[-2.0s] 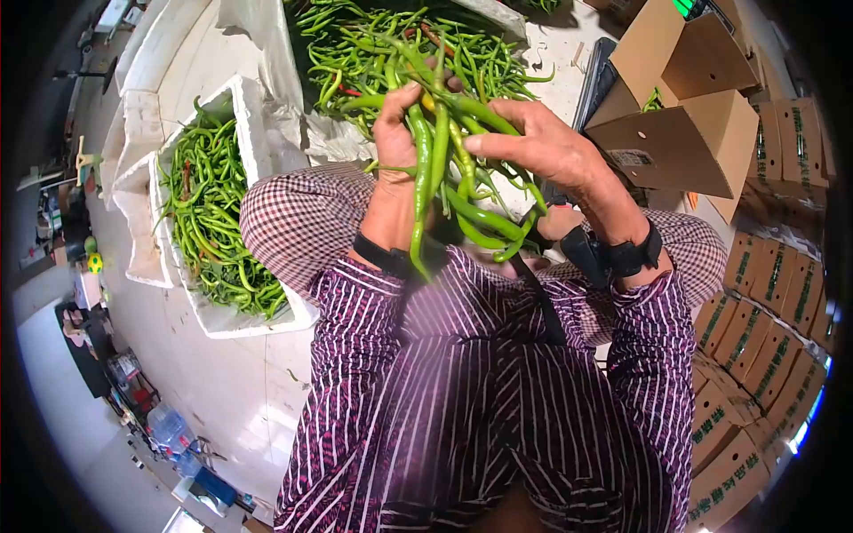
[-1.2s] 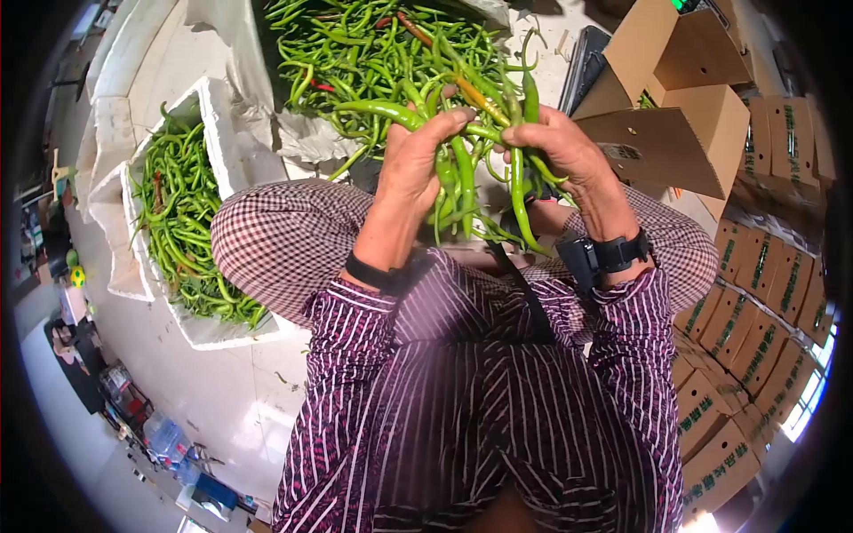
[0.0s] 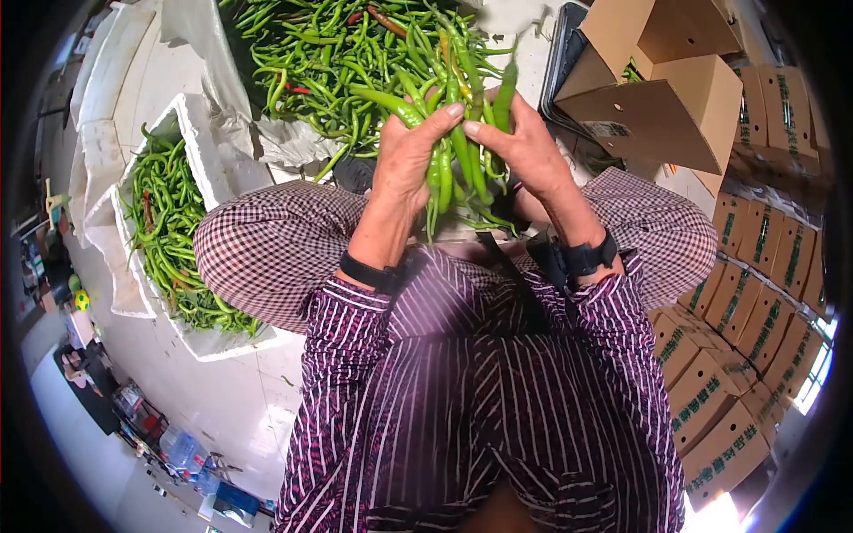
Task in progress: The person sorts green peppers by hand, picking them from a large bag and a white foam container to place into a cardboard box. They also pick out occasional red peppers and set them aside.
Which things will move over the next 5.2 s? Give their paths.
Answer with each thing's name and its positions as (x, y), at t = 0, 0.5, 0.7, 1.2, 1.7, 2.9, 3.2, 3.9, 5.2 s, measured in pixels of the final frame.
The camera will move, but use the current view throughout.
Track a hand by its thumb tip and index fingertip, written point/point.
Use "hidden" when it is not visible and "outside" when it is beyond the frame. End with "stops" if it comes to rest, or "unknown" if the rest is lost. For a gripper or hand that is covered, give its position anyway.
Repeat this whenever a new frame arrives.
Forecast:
bunch of green peppers: (437, 133) (451, 138) (453, 141) (420, 124) (423, 116) (445, 193) (414, 184) (439, 195) (488, 147)
bunch of green and yellowish peppers: (482, 107) (486, 103) (496, 108) (500, 144) (522, 132) (552, 76) (500, 75) (493, 120) (733, 73)
left hand: (460, 109)/(458, 87) (479, 120)/(469, 91) (486, 127)/(477, 97) (460, 105)/(453, 72) (467, 109)/(460, 92) (469, 157)/(465, 154) (428, 142)/(421, 125) (431, 146)/(429, 109) (486, 102)/(490, 92)
right hand: (474, 125)/(474, 95) (482, 104)/(469, 87) (495, 99)/(483, 83) (507, 122)/(470, 123) (527, 111)/(499, 104) (575, 74)/(560, 42) (542, 94)/(547, 69) (517, 131)/(518, 105) (759, 72)/(748, 46)

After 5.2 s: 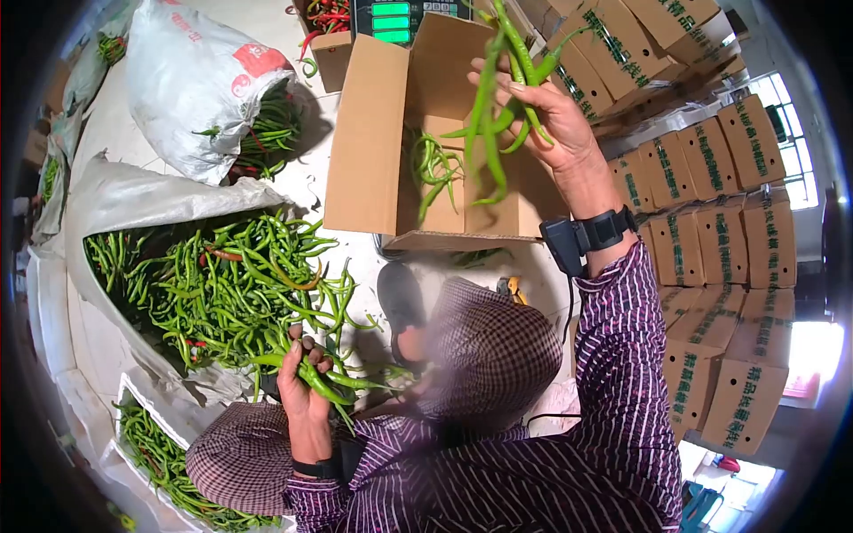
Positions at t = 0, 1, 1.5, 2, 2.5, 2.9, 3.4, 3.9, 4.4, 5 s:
bunch of green peppers: (315, 376) (322, 362) (310, 374) (279, 397) (279, 393) (300, 400) (297, 408) (302, 371) (283, 396) (298, 400)
bunch of green and yellowish peppers: (504, 100) (413, 178) stops
left hand: (292, 346)/(295, 328) (295, 330)/(302, 309) (298, 357)/(308, 327) (270, 379)/(275, 347) (321, 407)/(330, 384) (335, 406)/(341, 381) (278, 393)/(290, 364) (320, 384)/(315, 362) (276, 396)/(264, 353) (302, 401)/(281, 350)
right hand: (517, 84)/(494, 58) (524, 307)/(493, 286) (354, 405)/(342, 384) (345, 360)/(339, 360) (332, 358)/(336, 358) (334, 334)/(327, 329) (331, 388)/(315, 364) (332, 382)/(314, 355) (374, 389)/(362, 368) (344, 409)/(327, 394)

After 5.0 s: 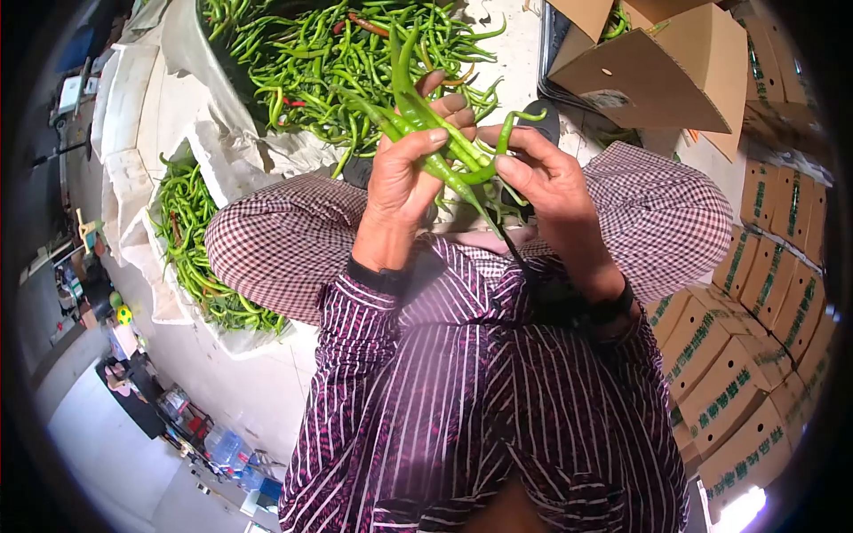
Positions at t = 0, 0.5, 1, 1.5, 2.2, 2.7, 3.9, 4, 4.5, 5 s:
bunch of green peppers: (435, 136) (438, 139) (465, 141) (490, 133) (504, 96) (726, 50) hidden hidden hidden hidden
left hand: (443, 137)/(439, 78) (439, 126)/(448, 84) (453, 129)/(464, 129) (445, 144)/(450, 136) (166, 306)/(154, 296) (169, 243)/(174, 212) (318, 89)/(313, 101) (330, 84)/(322, 91) (315, 86)/(306, 88) (298, 59)/(301, 50)
right hand: (499, 164)/(481, 140) (485, 148)/(477, 106) (467, 159)/(446, 137) (490, 121)/(469, 114) (484, 132)/(475, 92) (711, 54)/(692, 28) (480, 212)/(484, 207) (468, 198)/(470, 194) (379, 40)/(384, 46) (366, 67)/(379, 53)

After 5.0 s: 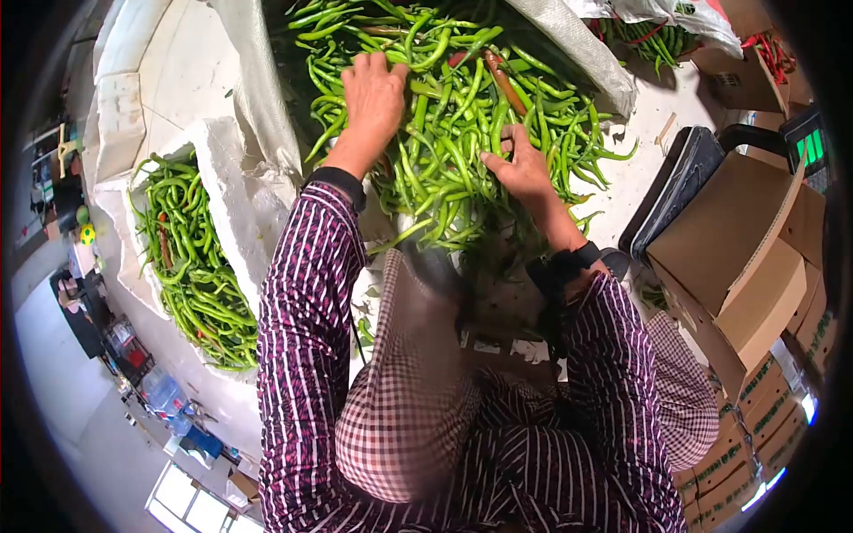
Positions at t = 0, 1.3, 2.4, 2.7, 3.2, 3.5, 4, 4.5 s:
curved red pepper: hidden hidden (523, 85) (523, 85) (523, 85) (525, 83) (434, 71) (401, 81)
left hand: (393, 84)/(401, 71) (404, 149)/(381, 144) (419, 215)/(407, 184) (431, 166)/(424, 132) (504, 101)/(486, 78) (500, 98)/(490, 81) (457, 80)/(461, 78) (435, 111)/(436, 99)
right hand: (485, 154)/(504, 135) (459, 126)/(493, 101) (541, 144)/(544, 130) (514, 119)/(519, 112) (541, 131)/(546, 123) (556, 150)/(561, 150) (538, 108)/(542, 110) (501, 105)/(494, 101)

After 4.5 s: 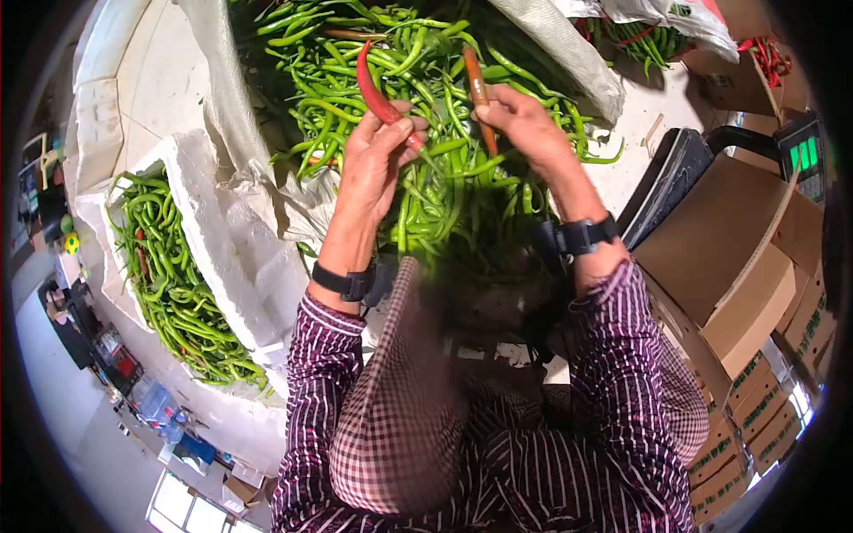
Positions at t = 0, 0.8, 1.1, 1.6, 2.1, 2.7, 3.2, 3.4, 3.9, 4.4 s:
curved red pepper: (372, 91) (819, 161) hidden hidden hidden hidden hidden hidden hidden hidden
bunch of long green peppers: hidden hidden hidden hidden (387, 164) (387, 166) (419, 143) (453, 141) (537, 173) (573, 419)
left hand: (409, 121)/(411, 107) (545, 254)/(549, 204) (437, 240)/(439, 211) (363, 235)/(355, 216) (390, 209)/(383, 192) (408, 195)/(386, 180) (433, 181)/(425, 163) (456, 173)/(441, 145) (550, 264)/(541, 164) (550, 465)/(584, 228)
right hand: (480, 111)/(473, 107) (784, 194)/(760, 184) unknown

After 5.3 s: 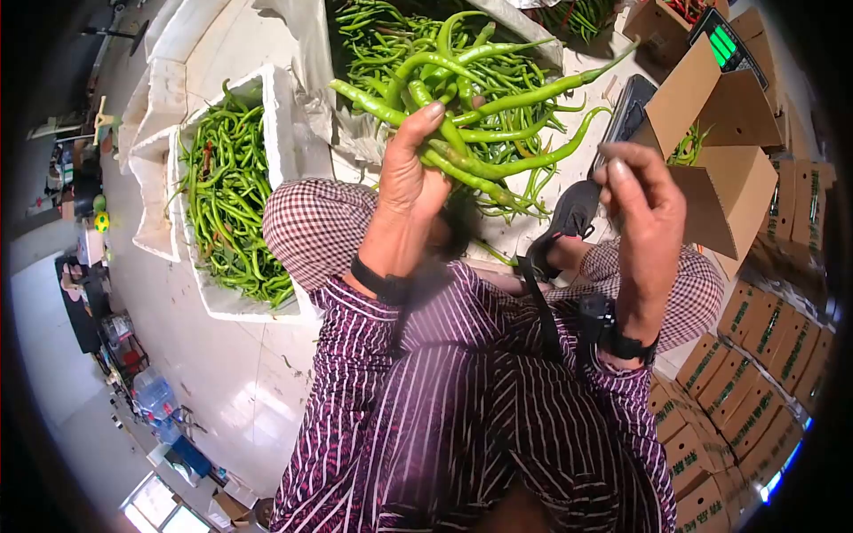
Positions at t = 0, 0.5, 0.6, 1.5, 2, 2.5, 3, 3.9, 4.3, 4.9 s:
bunch of long green peppers: (446, 120) (461, 123) (448, 109) (474, 110) (477, 119) (484, 142) (465, 140) (492, 143) (511, 163) (521, 175)
long curly green pepper: (540, 160) (530, 180) (562, 183) (732, 139) hidden hidden hidden hidden hidden hidden
single green pepper: (373, 105) (382, 103) (368, 106) (377, 111) (451, 121) (329, 66) (270, 298) stops
long green pepper: hidden hidden hidden hidden hidden hidden (508, 210) (590, 171) (616, 100) hidden
left hand: (436, 109)/(449, 82) (445, 113)/(463, 88) (423, 110)/(442, 85) (455, 112)/(467, 89) (495, 144)/(494, 124) (515, 164)/(506, 134) (448, 138)/(461, 112) (491, 151)/(500, 113) (511, 170)/(526, 116) (523, 196)/(543, 159)
right hand: (619, 167)/(605, 151) (546, 203)/(530, 174) (561, 204)/(557, 176) (776, 205)/(791, 169) (465, 152)/(473, 123) (326, 17)/(325, 21) (677, 156)/(651, 140) (570, 173)/(575, 180) (601, 133)/(606, 105) (587, 166)/(582, 133)

